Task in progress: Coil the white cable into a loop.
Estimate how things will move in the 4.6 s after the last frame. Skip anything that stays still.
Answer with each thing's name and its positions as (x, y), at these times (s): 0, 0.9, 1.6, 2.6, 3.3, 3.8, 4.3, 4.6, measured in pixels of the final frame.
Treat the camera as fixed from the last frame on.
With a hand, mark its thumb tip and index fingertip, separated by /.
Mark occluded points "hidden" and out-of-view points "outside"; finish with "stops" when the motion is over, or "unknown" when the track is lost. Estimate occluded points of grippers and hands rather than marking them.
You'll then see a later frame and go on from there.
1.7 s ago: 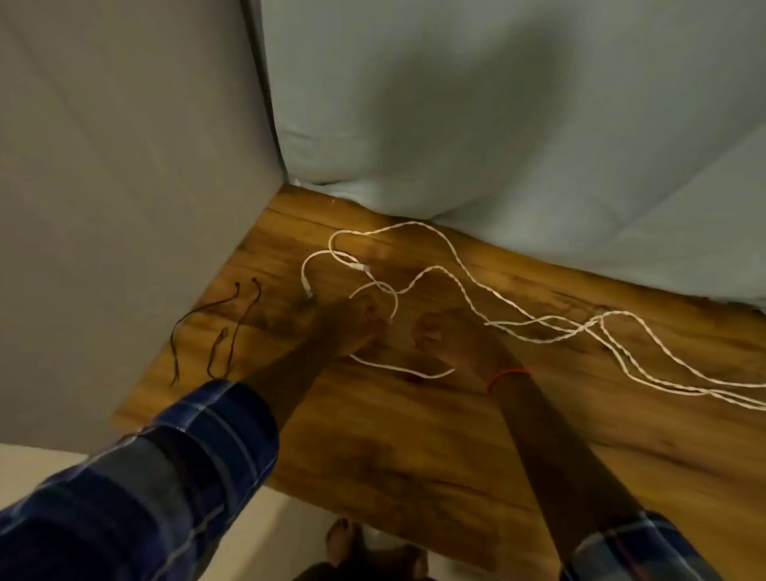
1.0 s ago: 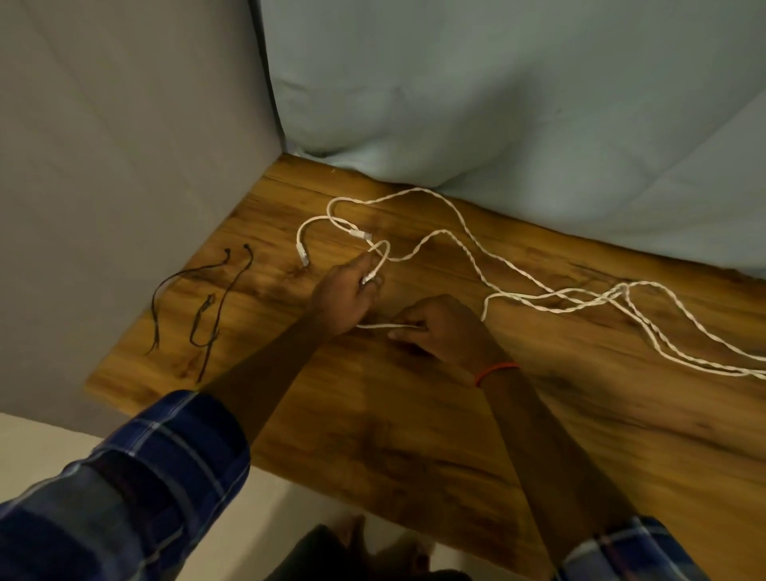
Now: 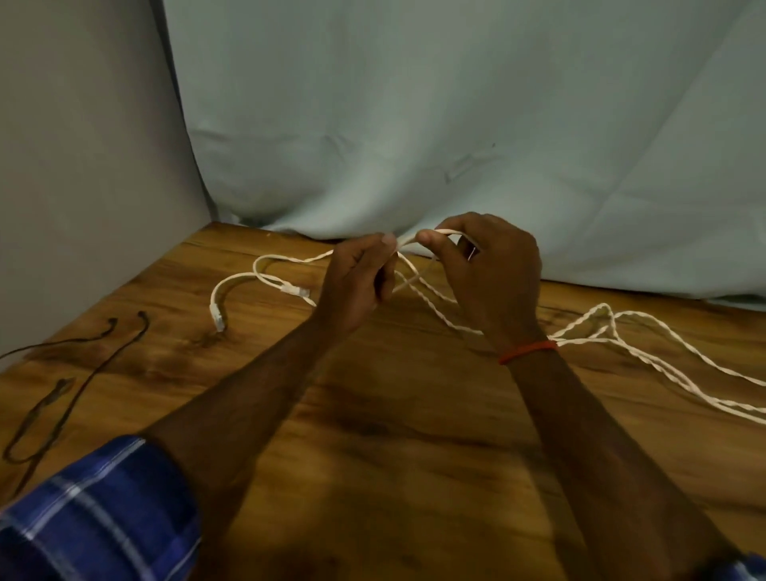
smooth white cable: (413, 252) (425, 323) (415, 331) (413, 321) (411, 405) (464, 405) (457, 376) (419, 325)
left hand: (383, 238)/(396, 270) (378, 283)/(375, 325) (396, 301)/(413, 316) (382, 277)/(388, 310) (426, 307)/(431, 340) (472, 355)/(472, 382) (436, 333)/(420, 374) (385, 280)/(380, 322)
right hand: (423, 224)/(438, 231) (518, 312)/(513, 300) (532, 311)/(511, 297) (536, 325)/(527, 344) (408, 423)/(425, 426) (481, 376)/(503, 339) (586, 328)/(582, 291) (524, 336)/(513, 324)

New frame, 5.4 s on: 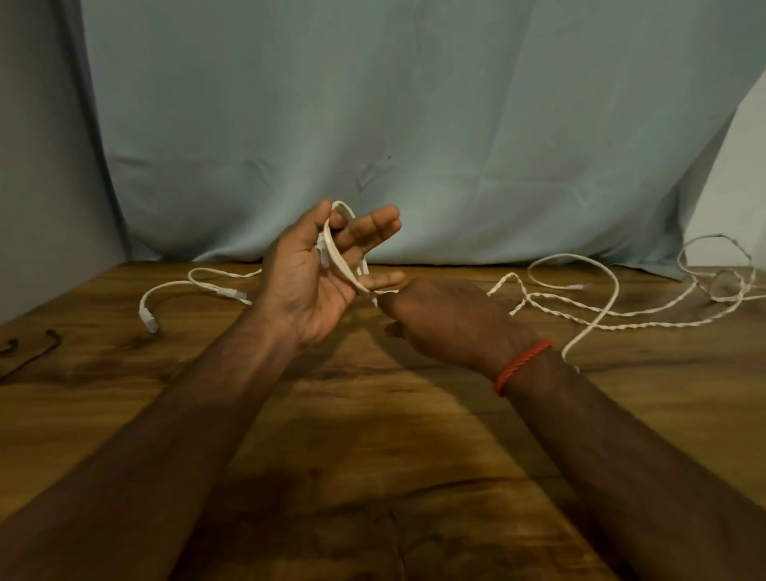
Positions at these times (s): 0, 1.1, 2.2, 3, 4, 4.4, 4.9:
smooth white cable: (343, 255) (385, 272) (364, 256) (364, 238) (282, 230) (298, 242) (342, 260)
left hand: (338, 198)/(343, 227) (388, 255)/(380, 299) (337, 212)/(332, 254) (394, 236)/(402, 228) (291, 210)/(295, 240) (287, 202)/(297, 229) (335, 218)/(350, 247)
right hand: (384, 317)/(382, 301) (466, 242)/(460, 205) (467, 205)/(463, 231) (390, 297)/(398, 303) (460, 248)/(478, 243) (521, 215)/(509, 190) (471, 192)/(463, 213)

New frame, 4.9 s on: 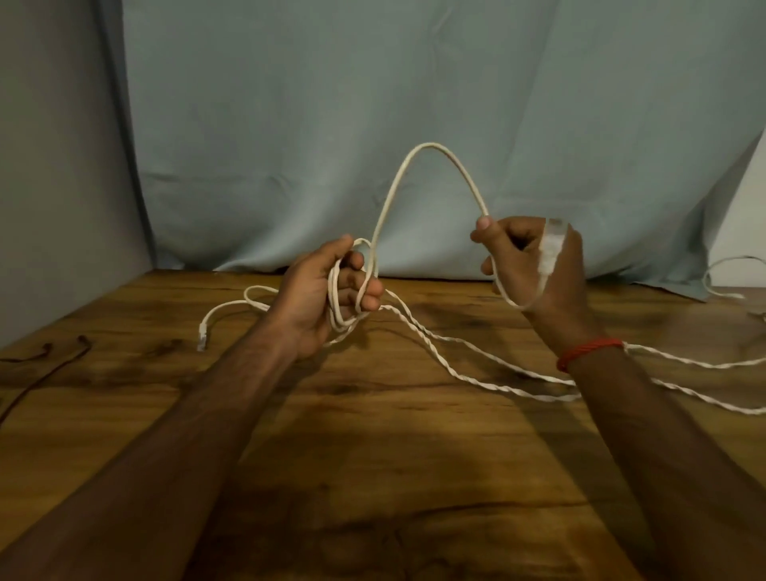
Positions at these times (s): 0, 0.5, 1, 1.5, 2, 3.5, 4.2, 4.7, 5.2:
smooth white cable: (357, 278) (356, 266) (350, 264) (375, 245) (379, 270) (398, 289) (397, 309) (399, 292) (401, 297)
left hand: (351, 238)/(365, 266) (336, 225)/(357, 251) (338, 230)/(349, 245) (403, 244)/(407, 255) (377, 245)/(384, 274) (379, 245)/(399, 282) (402, 262)/(414, 276) (378, 239)/(400, 227) (381, 239)/(404, 241)
right hand: (485, 214)/(477, 234) (436, 288)/(432, 279) (406, 315)/(405, 302) (388, 316)/(389, 331) (445, 243)/(392, 278) (422, 251)/(415, 267) (400, 277)/(407, 274) (419, 274)/(416, 267) (411, 269)/(413, 254)

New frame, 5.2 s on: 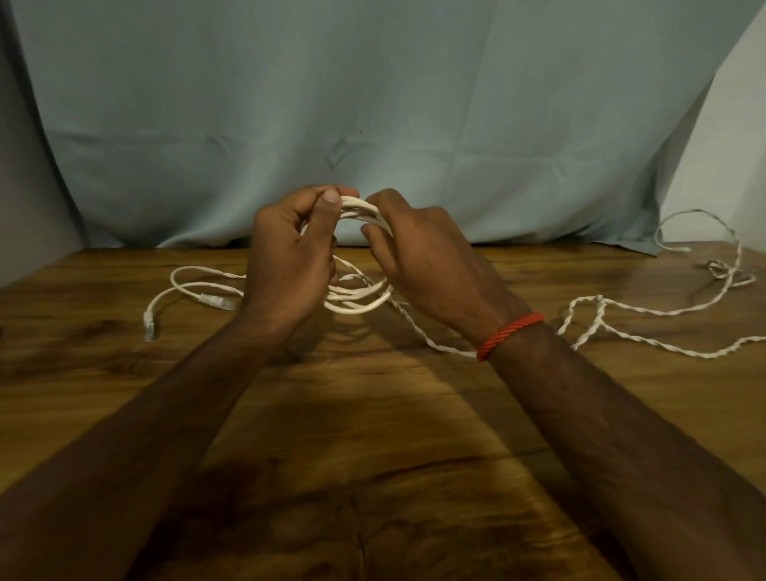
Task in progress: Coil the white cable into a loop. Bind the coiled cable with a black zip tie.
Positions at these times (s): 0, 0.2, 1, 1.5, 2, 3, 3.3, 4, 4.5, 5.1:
smooth white cable: (353, 256) (355, 257) (351, 276) (351, 279) (347, 276) outside outside outside (167, 236) (305, 286)
black zip tie: hidden hidden hidden outside outside outside outside outside (279, 142) (309, 266)
left hand: (326, 190)/(352, 194) (327, 192)/(356, 204) (323, 223)/(335, 251) (327, 206)/(345, 242) (331, 202)/(342, 248) outside outside outside (122, 150)/(122, 207) (279, 216)/(291, 258)
right hand: (361, 225)/(364, 210) (364, 215)/(371, 219) (348, 221)/(358, 232) (350, 232)/(366, 233) (351, 225)/(350, 230) outside outside outside (303, 156)/(297, 144) (335, 255)/(311, 255)

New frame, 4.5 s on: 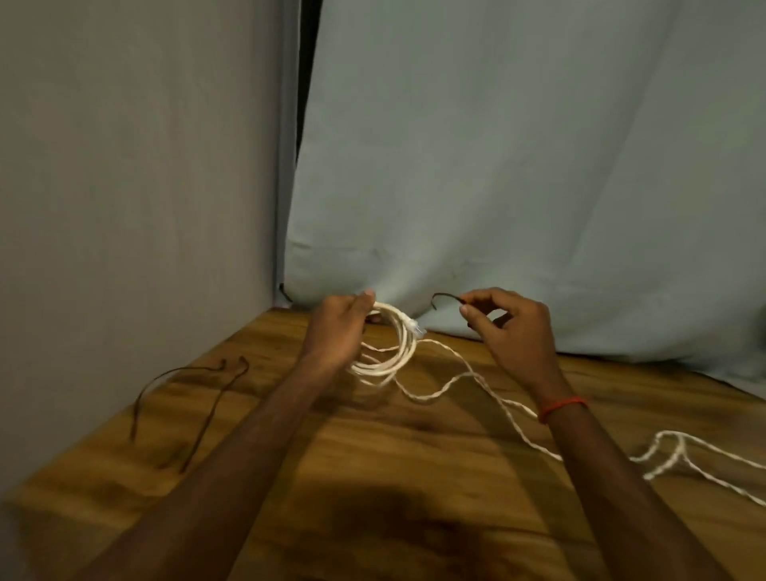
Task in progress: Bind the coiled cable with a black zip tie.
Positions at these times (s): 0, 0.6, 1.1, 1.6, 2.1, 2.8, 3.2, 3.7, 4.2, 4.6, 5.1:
smooth white cable: (383, 341) (438, 375) (449, 380) (450, 382) (454, 383) (465, 403) (473, 403) (467, 398) (467, 402) (470, 405) (465, 400)
black zip tie: (452, 297) (449, 367) (448, 352) (449, 341) (450, 346) (474, 357) (470, 357) stops
left hand: (368, 291)/(369, 325) (429, 326)/(431, 354) (433, 332)/(440, 332) (437, 336)/(448, 339) (441, 336)/(448, 339) (469, 355)/(473, 362) (466, 348)/(475, 358) (460, 344)/(464, 348) (469, 351)/(473, 354) (474, 357)/(476, 365) (464, 351)/(467, 351)
right hand: (464, 306)/(462, 299) (467, 362)/(451, 359) (465, 354)/(466, 354) (464, 352)/(460, 344) (467, 356)/(466, 344) (480, 343)/(482, 336) (478, 350)/(483, 347) (474, 345)/(479, 341) (479, 344)/(479, 334) (475, 346)/(483, 343) (476, 344)/(477, 339)

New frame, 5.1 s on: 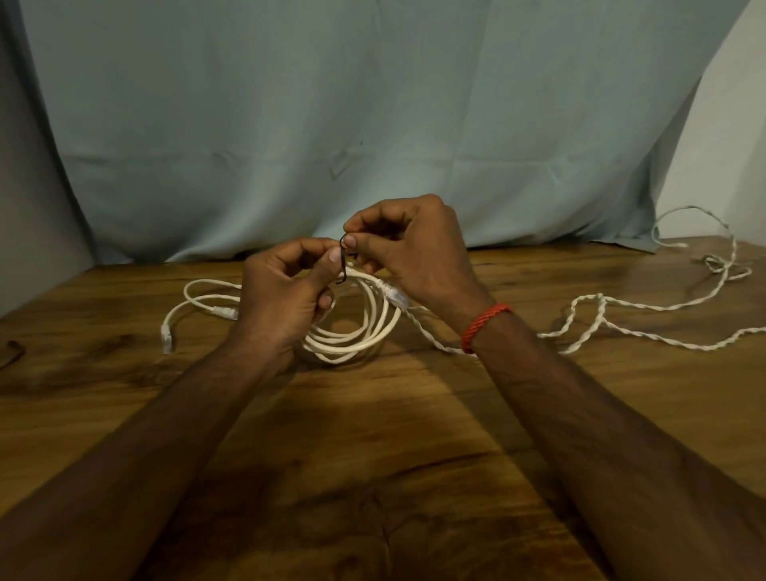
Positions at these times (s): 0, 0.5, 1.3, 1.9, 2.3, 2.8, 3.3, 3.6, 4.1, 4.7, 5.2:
smooth white cable: (352, 316) (348, 317) (354, 313) (358, 309) (359, 306) (353, 305) (354, 308) (354, 309) (354, 320) (344, 300) (352, 302)
black zip tie: (343, 258) (341, 260) (348, 251) (349, 247) (347, 244) (333, 253) (336, 250) (339, 250) (345, 253) (348, 239) (351, 244)
left hand: (338, 251)/(343, 249) (334, 250)/(337, 226) (341, 243)/(346, 237) (342, 245)/(350, 239) (343, 244)/(346, 250) (332, 248)/(333, 254) (328, 243)/(327, 259) (329, 243)/(328, 261) (338, 259)/(346, 266) (336, 236)/(339, 248) (344, 240)/(340, 253)
right hand: (353, 238)/(354, 231) (344, 249)/(333, 234) (354, 224)/(348, 224) (359, 218)/(352, 218) (354, 216)/(347, 213) (339, 259)/(327, 247) (337, 264)/(338, 246) (337, 266)/(351, 244) (334, 246)/(354, 229) (340, 236)/(344, 212) (337, 240)/(356, 241)

